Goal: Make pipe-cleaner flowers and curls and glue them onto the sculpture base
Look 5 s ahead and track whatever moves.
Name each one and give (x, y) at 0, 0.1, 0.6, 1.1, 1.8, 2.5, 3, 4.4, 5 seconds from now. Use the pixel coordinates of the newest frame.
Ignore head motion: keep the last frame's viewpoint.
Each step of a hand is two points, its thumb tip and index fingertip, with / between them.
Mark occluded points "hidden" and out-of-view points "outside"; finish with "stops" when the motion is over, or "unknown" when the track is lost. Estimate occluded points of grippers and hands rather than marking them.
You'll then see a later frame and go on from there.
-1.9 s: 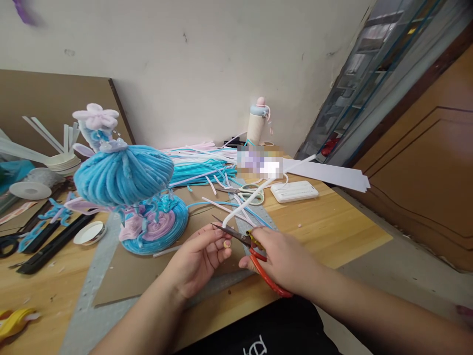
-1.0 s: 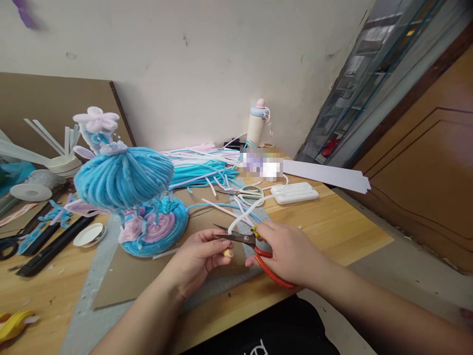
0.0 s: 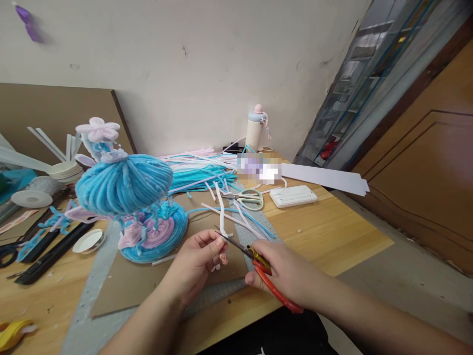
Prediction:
red-handled scissors: (259, 266) (257, 264) (253, 268) (251, 267) (256, 242) (266, 239) (273, 237) stops
long white pipe cleaner: (222, 208) (229, 207) (226, 210) (231, 214) hidden hidden (209, 199) stops
small white pipe-cleaner coil: hidden hidden hidden hidden (234, 219) (222, 237) (216, 240) hidden hidden
left hand: (228, 240)/(224, 245) (229, 242)/(226, 247) (231, 246)/(229, 250) (232, 248)/(228, 253) (238, 221)/(235, 223) (224, 240)/(220, 241) (216, 243)/(214, 245) (185, 283)/(186, 287) (159, 326)/(168, 328)
right hand: (244, 279)/(262, 269) (243, 281)/(260, 267) (235, 285)/(253, 263) (236, 286)/(253, 269) (240, 243)/(253, 256) (245, 222)/(242, 224) (223, 241)/(221, 241) (236, 246)/(231, 247) (237, 257)/(233, 261)

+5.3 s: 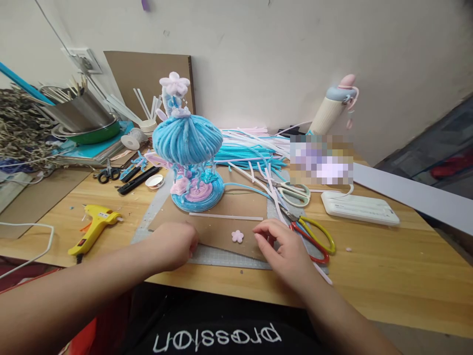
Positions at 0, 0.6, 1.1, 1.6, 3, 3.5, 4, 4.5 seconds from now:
small white pipe-cleaner coil: hidden hidden hidden hidden (217, 237) (236, 232) (240, 206) (240, 210)
left hand: (185, 252)/(190, 258) (185, 256)/(190, 259) (186, 257)/(190, 250) (186, 257)/(187, 251) (219, 235)/(215, 239) (234, 227)/(229, 237) (241, 205)/(243, 207) (239, 212)/(241, 211)
right hand: (260, 236)/(255, 238) (259, 236)/(254, 239) (257, 237)/(254, 241) (256, 238)/(254, 242) (249, 257)/(241, 255) (234, 231)/(233, 234) (241, 204)/(241, 208) (240, 208)/(243, 213)

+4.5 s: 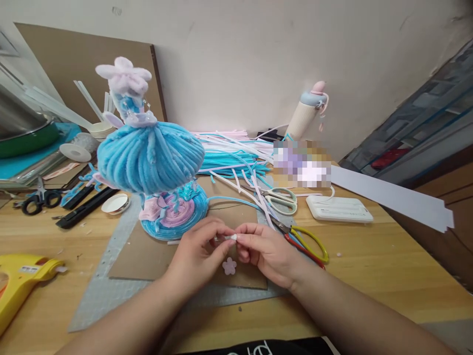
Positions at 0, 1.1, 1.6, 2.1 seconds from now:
small white pipe-cleaner coil: (234, 238) (236, 243) (236, 244) (241, 248)
left hand: (232, 240)/(235, 239) (231, 243)/(239, 241) (230, 243)/(239, 242) (205, 239)/(215, 225)
right hand: (235, 237)/(237, 241) (235, 244)/(237, 245) (237, 248)/(237, 248) (239, 252)/(242, 250)

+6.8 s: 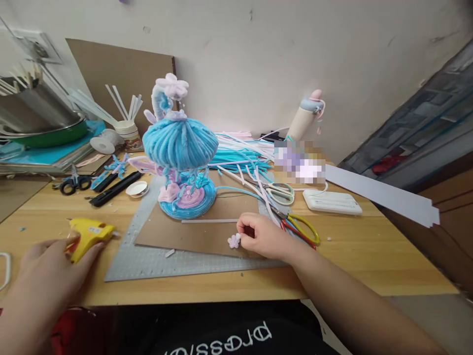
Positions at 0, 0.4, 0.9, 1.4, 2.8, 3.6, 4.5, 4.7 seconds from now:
small white pipe-cleaner coil: (238, 237) (239, 242) (250, 235) (248, 225) (243, 225) (243, 209) (239, 216) (239, 217)
small pink pipe-cleaner flower: (234, 242) (232, 243) (238, 231) (241, 221) (242, 222) (241, 209) (237, 217) (237, 219)
right hand: (240, 241)/(245, 240) (244, 243)/(245, 244) (251, 236)/(254, 237) (249, 229)/(253, 230) (248, 227)/(251, 231) (245, 206)/(250, 213) (242, 216)/(246, 222) (241, 216)/(245, 222)

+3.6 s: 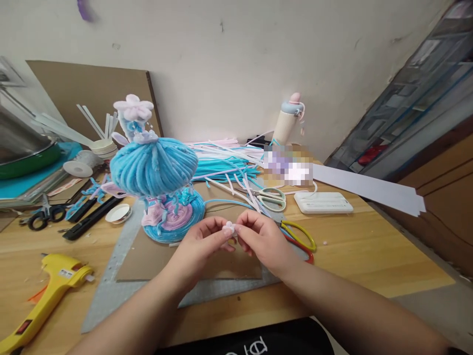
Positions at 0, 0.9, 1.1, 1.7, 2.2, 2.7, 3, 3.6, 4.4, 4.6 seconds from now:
small white pipe-cleaner coil: (231, 229) (229, 235) (229, 237) (227, 236) (227, 239) (229, 240) (232, 236) (230, 235) (197, 267) (181, 269)
small pink pipe-cleaner flower: (229, 229) (227, 237) (227, 239) (226, 237) (227, 240) (229, 242) (232, 237) (229, 236) (196, 265) (181, 269)
left hand: (234, 228)/(234, 230) (233, 240)/(231, 241) (233, 242)/(230, 243) (231, 239)/(229, 244) (233, 241)/(229, 248) (235, 243)/(230, 251) (233, 241)/(235, 239) (229, 233)/(224, 241) (195, 270)/(192, 280) (159, 283)/(163, 279)
right hand: (233, 225)/(239, 232) (232, 235)/(237, 241) (231, 236)/(236, 242) (233, 235)/(235, 244) (231, 237)/(237, 248) (231, 239)/(238, 249) (235, 234)/(239, 243) (233, 230)/(235, 236) (194, 273)/(203, 269) (181, 270)/(190, 266)

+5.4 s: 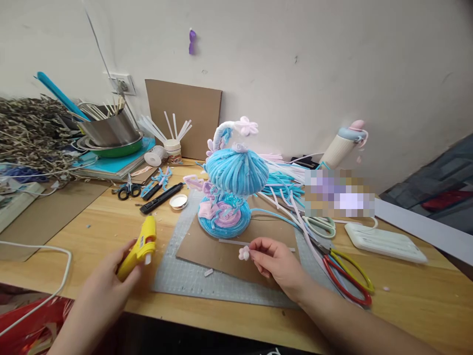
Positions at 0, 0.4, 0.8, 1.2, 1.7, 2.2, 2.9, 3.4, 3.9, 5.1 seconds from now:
small pink pipe-cleaner flower: (244, 253) (263, 259) (274, 268) (277, 272) (282, 279) (282, 281) (282, 281) (278, 279) (272, 283) (226, 223)
yellow hot glue gun: (140, 249) (199, 290) (219, 301) (221, 305) (222, 308) (221, 310) (225, 314) (223, 317) (194, 289) (128, 247)
left hand: (147, 259)/(144, 246) (212, 305)/(220, 306) (227, 337)/(234, 311) (230, 343)/(235, 318) (228, 340)/(231, 323) (227, 343)/(228, 323) outside/(233, 326) outside/(233, 328) (201, 306)/(206, 285) (203, 206)/(203, 208)
right hand: (247, 249)/(249, 253) (260, 263)/(260, 265) (269, 272)/(264, 272) (273, 277)/(269, 275) (271, 284)/(271, 277) (271, 283)/(274, 280) (269, 280)/(273, 278) (271, 278)/(270, 276) (268, 279)/(267, 280) (231, 222)/(235, 228)

